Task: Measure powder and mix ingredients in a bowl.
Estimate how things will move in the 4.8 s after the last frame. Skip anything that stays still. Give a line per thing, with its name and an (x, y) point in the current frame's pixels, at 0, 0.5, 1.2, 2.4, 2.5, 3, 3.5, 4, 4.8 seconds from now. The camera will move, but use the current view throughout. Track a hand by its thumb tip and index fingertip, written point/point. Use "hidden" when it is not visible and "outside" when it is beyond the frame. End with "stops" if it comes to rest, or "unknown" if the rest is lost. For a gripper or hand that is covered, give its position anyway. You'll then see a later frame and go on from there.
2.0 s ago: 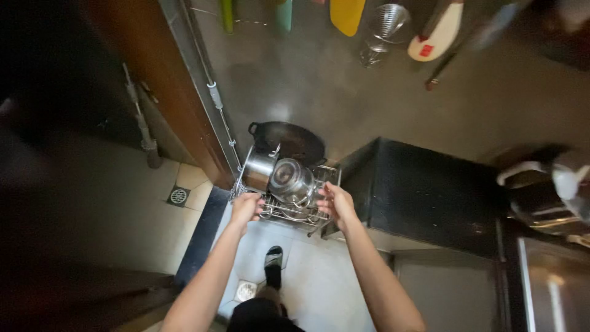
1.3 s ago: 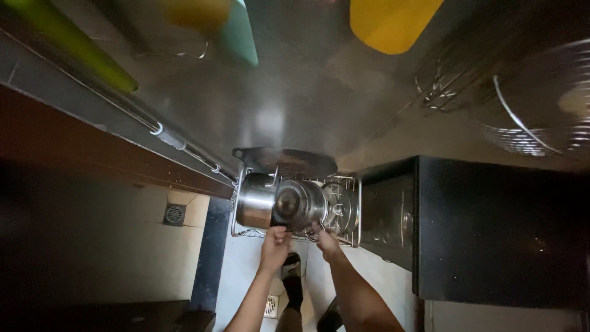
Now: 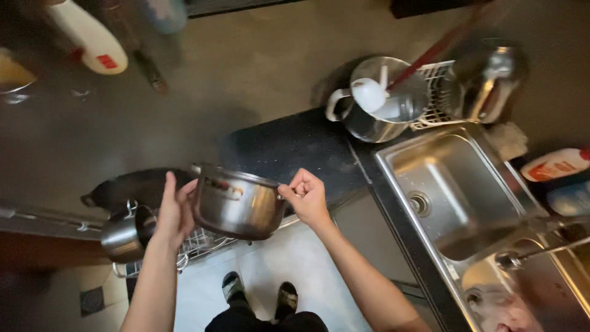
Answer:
two-handled steel pot: (239, 203) (281, 195) (558, 245) stops
left hand: (169, 176)/(205, 182) (239, 188)/(244, 185) (514, 243)/(509, 225) unknown
right hand: (283, 185)/(295, 191) (311, 223)/(322, 203) (536, 274)/(572, 277) unknown

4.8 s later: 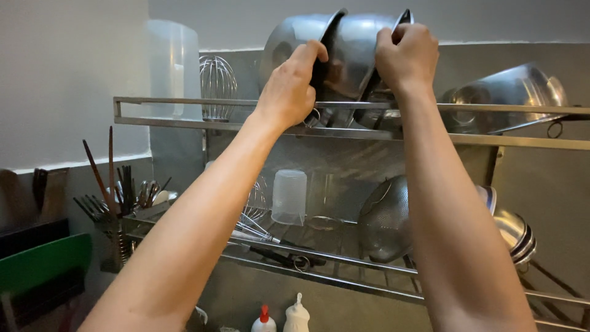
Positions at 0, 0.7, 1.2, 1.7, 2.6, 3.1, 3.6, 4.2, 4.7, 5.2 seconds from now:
deep steel mixing bowl: (360, 55) (349, 62) (280, 122) (220, 174) outside outside outside outside outside outside
wide steel mixing bowl: (293, 51) (288, 44) (256, 132) (230, 205) outside outside outside outside outside outside
flexible chrome faucet: (341, 330) (341, 330) (341, 330) (341, 330) (341, 330) (341, 330) (341, 330) (341, 330) (341, 330) outside
left hand: (300, 85)/(320, 55) (301, 66)/(304, 44) unknown
right hand: (387, 34)/(379, 54) (349, 51)/(368, 45) unknown

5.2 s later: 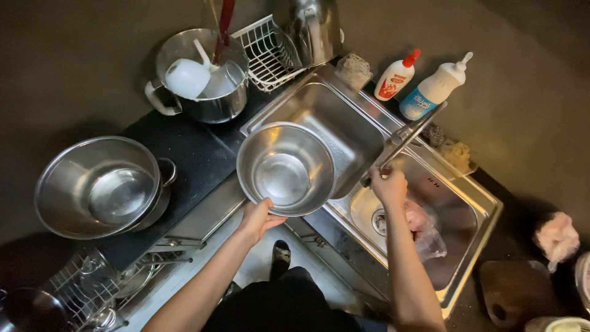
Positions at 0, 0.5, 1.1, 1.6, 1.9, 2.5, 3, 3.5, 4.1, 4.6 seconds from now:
wide steel mixing bowl: (286, 169) (311, 178) (308, 173) (306, 177) (308, 175) (303, 172) (295, 175) (302, 178) (297, 179) (295, 182)
flexible chrome faucet: (406, 143) (378, 130) (383, 135) (383, 135) (383, 135) (380, 127) (382, 134) stops
left hand: (271, 203)/(276, 203) (293, 208)/(299, 210) (292, 208)/(294, 207) (288, 211)/(290, 210) (290, 206)/(290, 204) (286, 204)/(290, 205) (278, 210)/(282, 211) (283, 210)/(284, 208) (282, 211)/(279, 208) (279, 215)/(276, 213)
right hand: (372, 167)/(384, 166) (360, 155)/(369, 140) (379, 161)/(395, 156) (380, 163)/(399, 151) (380, 151)/(385, 141) (334, 154)/(339, 143) (349, 157)/(358, 145) (347, 189)/(351, 178) (342, 187)/(345, 175) (339, 190)/(343, 178)

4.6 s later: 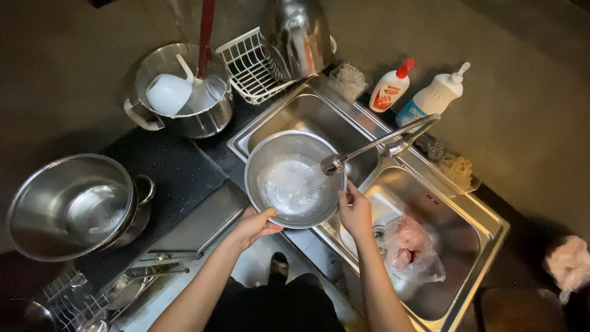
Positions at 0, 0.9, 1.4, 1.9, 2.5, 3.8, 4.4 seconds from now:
right hand: (339, 192)/(346, 180) (340, 197)/(346, 185) (341, 196)/(347, 183) (341, 197)/(347, 183) (343, 197)/(349, 184) (402, 162)/(396, 179) (407, 158)/(388, 174)

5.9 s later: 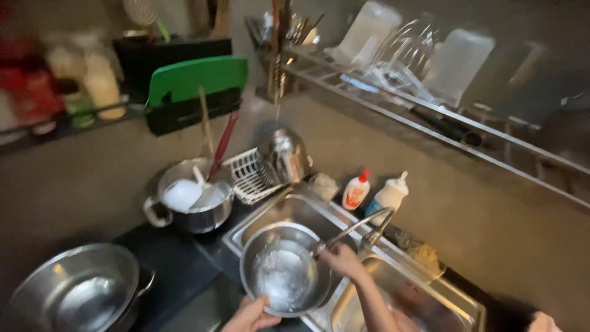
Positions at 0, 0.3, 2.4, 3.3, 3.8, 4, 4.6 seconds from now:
wide steel mixing bowl: (286, 269) (275, 258) hidden (233, 235) (215, 185) stops
flexible chrome faucet: (355, 226) (350, 202) (352, 197) stops
left hand: (266, 301)/(270, 297) (259, 288)/(264, 286) unknown
right hand: (317, 248)/(324, 253) (317, 214)/(323, 220) (434, 30)/(437, 33) (227, 296)/(226, 295) unknown

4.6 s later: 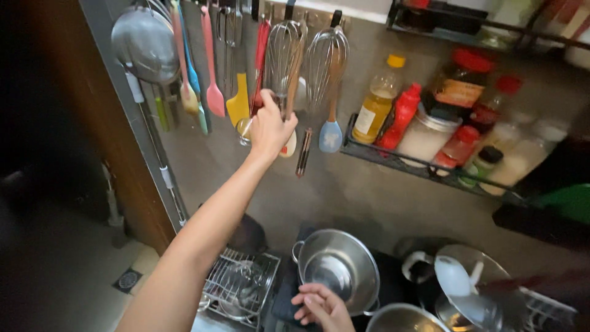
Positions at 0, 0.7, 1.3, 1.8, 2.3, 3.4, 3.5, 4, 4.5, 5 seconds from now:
deep steel mixing bowl: (338, 270) (338, 270) (338, 270) (338, 270) (338, 270) (338, 270) (338, 270) (338, 270) (338, 270) (323, 210)
pink silicone spatula: (211, 69) (211, 69) (223, 57) (183, 43) (314, 188) (321, 210) stops
wire whisk with black handle: outside outside outside outside outside outside outside outside (479, 299) (320, 219)
left hand: (293, 114)/(273, 97) (245, 70)/(237, 65) (231, 42)/(228, 62) (167, 4)/(184, 27) (270, 163)/(268, 166) (321, 243)/(328, 234) (339, 247)/(346, 240) (410, 222)/(415, 229) (313, 177)/(312, 176) (297, 196)/(282, 195)
right hand: (308, 298)/(302, 290) (296, 229)/(290, 226) (266, 199)/(261, 198) (267, 186)/(262, 183) (315, 173)/(303, 175) (502, 275)/(522, 265) outside outside unknown

